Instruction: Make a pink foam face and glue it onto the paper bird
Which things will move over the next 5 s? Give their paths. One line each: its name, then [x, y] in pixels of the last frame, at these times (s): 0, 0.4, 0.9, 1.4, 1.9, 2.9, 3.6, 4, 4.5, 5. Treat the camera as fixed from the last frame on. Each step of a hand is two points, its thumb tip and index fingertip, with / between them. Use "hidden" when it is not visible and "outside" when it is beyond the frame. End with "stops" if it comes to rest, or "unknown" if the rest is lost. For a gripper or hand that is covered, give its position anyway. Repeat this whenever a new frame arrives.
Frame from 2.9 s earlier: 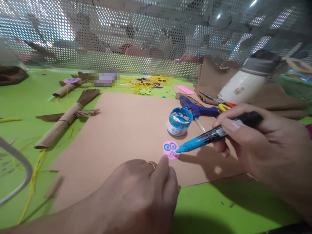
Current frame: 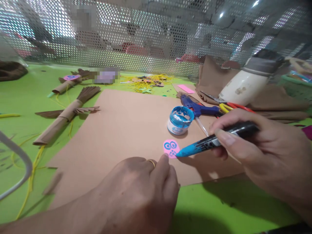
black marker with blue tip: [216, 140] [220, 138] [216, 139] [214, 136] [215, 135] [213, 136] [213, 136] [211, 134] [219, 131] [225, 118]
left hand: [167, 191]/[176, 174] [167, 190]/[175, 175] [166, 191]/[170, 184] [166, 190]/[171, 182] [164, 187]/[174, 174] [162, 189]/[173, 177] [163, 188]/[172, 177] [163, 186]/[170, 179] [162, 187]/[174, 173] [153, 188]/[160, 189]
right hand: [221, 133]/[221, 142] [222, 130]/[220, 133] [220, 131]/[219, 140] [214, 126]/[213, 133] [216, 126]/[216, 134] [217, 125]/[216, 134] [216, 124]/[217, 135] [212, 123]/[213, 133] [221, 120]/[218, 126] [240, 107]/[232, 113]

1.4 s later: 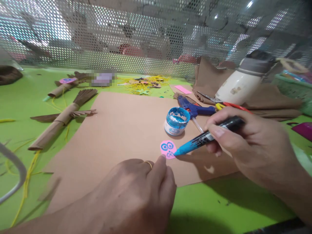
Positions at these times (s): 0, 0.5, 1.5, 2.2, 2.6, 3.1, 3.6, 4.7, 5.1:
black marker with blue tip: [209, 136] [209, 136] [208, 137] [208, 136] [207, 134] [213, 132] [218, 118] [218, 124] [236, 100]
left hand: [163, 191]/[168, 183] [162, 188]/[172, 175] [160, 191]/[170, 179] [160, 190]/[170, 179] [161, 188]/[168, 180] [160, 189]/[171, 174] [151, 190]/[158, 191] [155, 193]/[161, 192] [156, 193]/[160, 197]
right hand: [209, 127]/[208, 134] [210, 127]/[211, 134] [211, 126]/[211, 134] [211, 125]/[212, 136] [207, 124]/[208, 134] [215, 120]/[213, 126] [233, 108]/[225, 114] [231, 112]/[227, 116] [264, 95]/[254, 91]

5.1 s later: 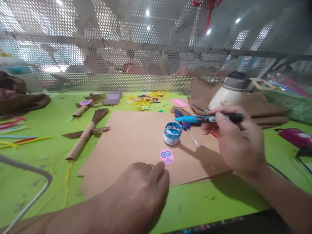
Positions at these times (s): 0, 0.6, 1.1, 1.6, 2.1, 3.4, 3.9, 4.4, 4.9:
black marker with blue tip: [209, 120] [191, 122] [184, 128] [182, 130] stops
pink foam face: [167, 157] [166, 156] [166, 158] [166, 159] [165, 159] [159, 164] [158, 161] [158, 159] [160, 159]
left hand: [158, 190]/[161, 193] [158, 189]/[160, 193] [160, 190]/[160, 194] [159, 191]/[159, 196] [160, 173]/[159, 181] [156, 165]/[164, 150] [158, 163]/[167, 151] [152, 154]/[156, 141] [154, 151]/[155, 140]
right hand: [220, 118]/[215, 115] [196, 120]/[194, 121] [201, 125]/[200, 115] [177, 158]/[172, 155] [170, 167]/[170, 161] [164, 169]/[161, 163] [161, 167]/[159, 160] [163, 162]/[163, 161] [164, 167]/[166, 160]

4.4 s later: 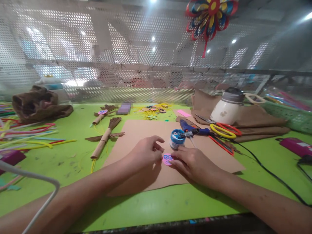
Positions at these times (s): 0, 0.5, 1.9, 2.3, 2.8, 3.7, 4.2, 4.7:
pink foam face: [167, 159] [169, 160] [167, 155] [166, 147] [169, 146] [150, 151] [148, 158] [154, 148]
brown paper bird with pleated wings: [104, 138] [104, 138] [104, 138] [104, 138] [104, 138] [104, 138] [101, 137] [103, 124]
left hand: [162, 155]/[165, 144] [164, 151]/[164, 143] [164, 155]/[160, 134] [162, 148]/[155, 127] [165, 145]/[159, 120] [95, 140]/[92, 140] [98, 140]/[95, 139] [103, 132]/[102, 130]
right hand: [171, 161]/[171, 162] [172, 166]/[173, 162] [171, 160]/[170, 159] [175, 151]/[171, 154] [177, 146]/[177, 157] [157, 151]/[159, 159] [153, 158]/[156, 165] [162, 150]/[161, 157]

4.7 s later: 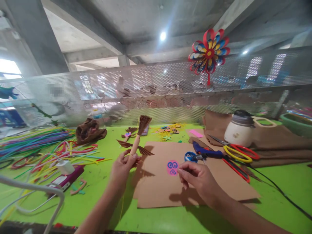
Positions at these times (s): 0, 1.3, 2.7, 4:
pink foam face: [173, 168] [174, 141] [167, 160] [168, 145]
brown paper bird with pleated wings: [135, 146] [160, 148] [153, 149] [154, 137]
blue hot glue gun: [205, 151] [205, 151] [205, 151] [199, 148]
left hand: [138, 154]/[135, 151] [164, 157]/[166, 156] [162, 160]/[160, 160] [164, 146]/[162, 148]
right hand: [179, 170]/[178, 176] [181, 145]/[180, 147] [171, 161]/[173, 169] [201, 153]/[200, 151]

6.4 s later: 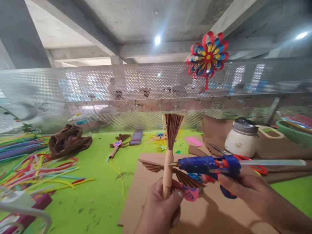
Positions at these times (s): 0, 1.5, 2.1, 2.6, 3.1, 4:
blue hot glue gun: [212, 166] hidden [214, 174] [212, 175] [211, 177] [211, 174]

